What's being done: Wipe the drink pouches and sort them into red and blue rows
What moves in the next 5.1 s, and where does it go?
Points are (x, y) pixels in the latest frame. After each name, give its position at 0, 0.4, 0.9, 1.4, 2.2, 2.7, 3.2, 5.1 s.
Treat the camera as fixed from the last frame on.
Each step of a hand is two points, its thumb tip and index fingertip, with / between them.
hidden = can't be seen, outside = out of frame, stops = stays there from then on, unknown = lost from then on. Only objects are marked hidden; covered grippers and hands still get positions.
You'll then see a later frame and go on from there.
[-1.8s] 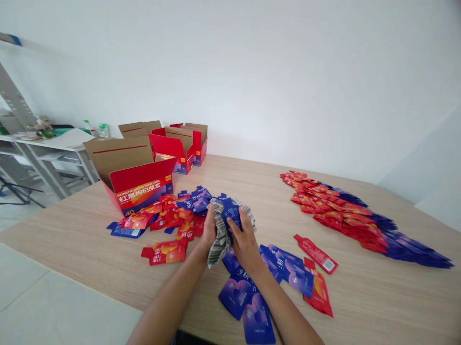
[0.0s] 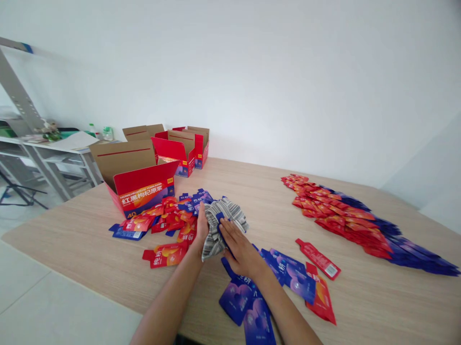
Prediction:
grey striped cloth: (219, 227) (221, 229) (220, 229) (220, 228) (220, 228) (223, 241) hidden (224, 229)
blue drink pouch: (223, 225) (225, 231) (225, 230) (230, 229) (224, 230) (239, 217) (240, 213) hidden
right hand: (226, 249)/(218, 225) (228, 248)/(220, 224) (225, 247)/(222, 223) (229, 243)/(230, 221) (225, 241)/(221, 221) (235, 228)/(238, 216) (239, 227)/(235, 216) (247, 221)/(247, 229)

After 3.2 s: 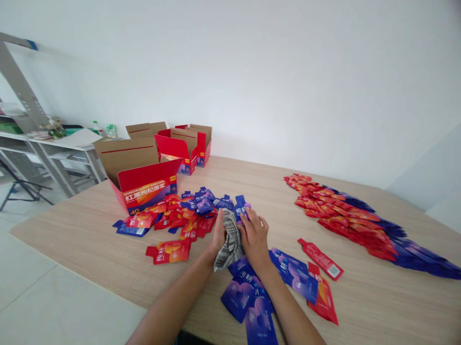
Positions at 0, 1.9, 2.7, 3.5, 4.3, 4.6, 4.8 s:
grey striped cloth: hidden (226, 227) (226, 228) (233, 237) (225, 235) (223, 234) (228, 241)
blue drink pouch: (238, 266) (238, 266) (238, 252) (259, 233) (232, 213) (234, 211) (240, 209)
right hand: (241, 225)/(238, 214) (249, 220)/(249, 228) (242, 249)/(245, 241) (264, 214)/(266, 212) (238, 230)/(233, 216) (239, 230)/(233, 216) (244, 228)/(237, 214)

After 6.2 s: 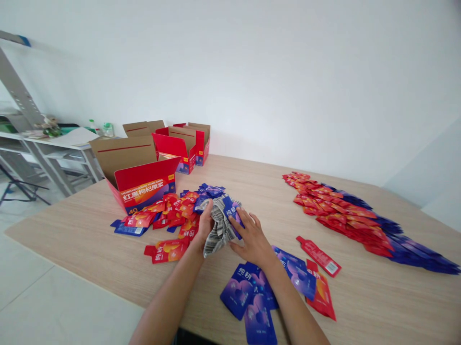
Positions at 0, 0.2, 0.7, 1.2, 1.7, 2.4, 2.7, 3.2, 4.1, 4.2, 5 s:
grey striped cloth: (218, 231) (218, 233) (219, 233) (217, 222) (228, 236) (219, 219) (232, 234) (227, 240) (221, 233) (225, 237) (222, 226)
blue drink pouch: (233, 214) (236, 221) (234, 226) (228, 227) (235, 231) (220, 224) (232, 225) (241, 216) (237, 215) (240, 215) (225, 218)
left hand: (214, 199)/(228, 198) (219, 200)/(231, 198) (214, 199)/(237, 201) (202, 195)/(222, 194) (222, 203)/(239, 203) (197, 200)/(219, 196) (214, 205)/(234, 205) (216, 206)/(240, 205) (208, 201)/(231, 199) (214, 203)/(237, 203) (205, 201)/(225, 197)
right hand: (233, 239)/(229, 218) (237, 239)/(230, 220) (232, 246)/(231, 215) (221, 252)/(221, 222) (231, 249)/(233, 217) (223, 246)/(222, 224) (231, 237)/(231, 215) (244, 221)/(243, 212) (240, 227)/(232, 216) (241, 226)/(236, 214) (228, 236)/(225, 218)

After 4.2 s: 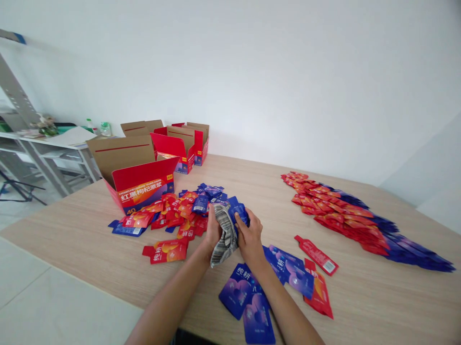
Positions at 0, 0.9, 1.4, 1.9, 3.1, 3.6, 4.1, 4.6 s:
grey striped cloth: (224, 237) (221, 225) (222, 226) (220, 225) (219, 225) (220, 221) (219, 218) (218, 215)
blue drink pouch: (239, 215) (224, 218) (223, 220) (226, 222) hidden hidden hidden hidden
left hand: (213, 203)/(236, 202) (204, 201)/(224, 196) (209, 200)/(227, 200) (223, 207)/(230, 206) (218, 203)/(226, 202) (219, 206)/(227, 206) unknown
right hand: (240, 226)/(234, 214) (227, 236)/(224, 217) (224, 236)/(221, 222) (228, 236)/(224, 226) (245, 219)/(242, 215) (250, 229)/(251, 229) (248, 254)/(249, 244) (227, 292)/(226, 239)

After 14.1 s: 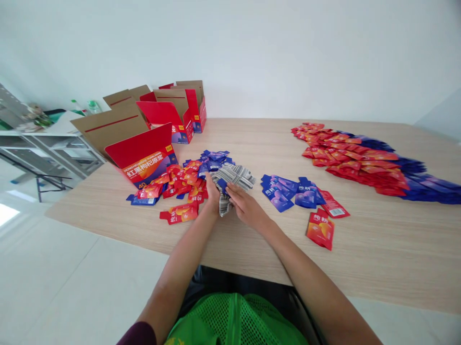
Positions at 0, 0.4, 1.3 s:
grey striped cloth: (231, 183) (232, 184) (237, 199)
blue drink pouch: (223, 187) (232, 188) (253, 178)
left hand: (207, 170)/(225, 168) (212, 169)/(232, 166) (230, 172)/(245, 176)
right hand: (230, 200)/(221, 188) (237, 193)/(229, 180) (248, 182)/(249, 178)

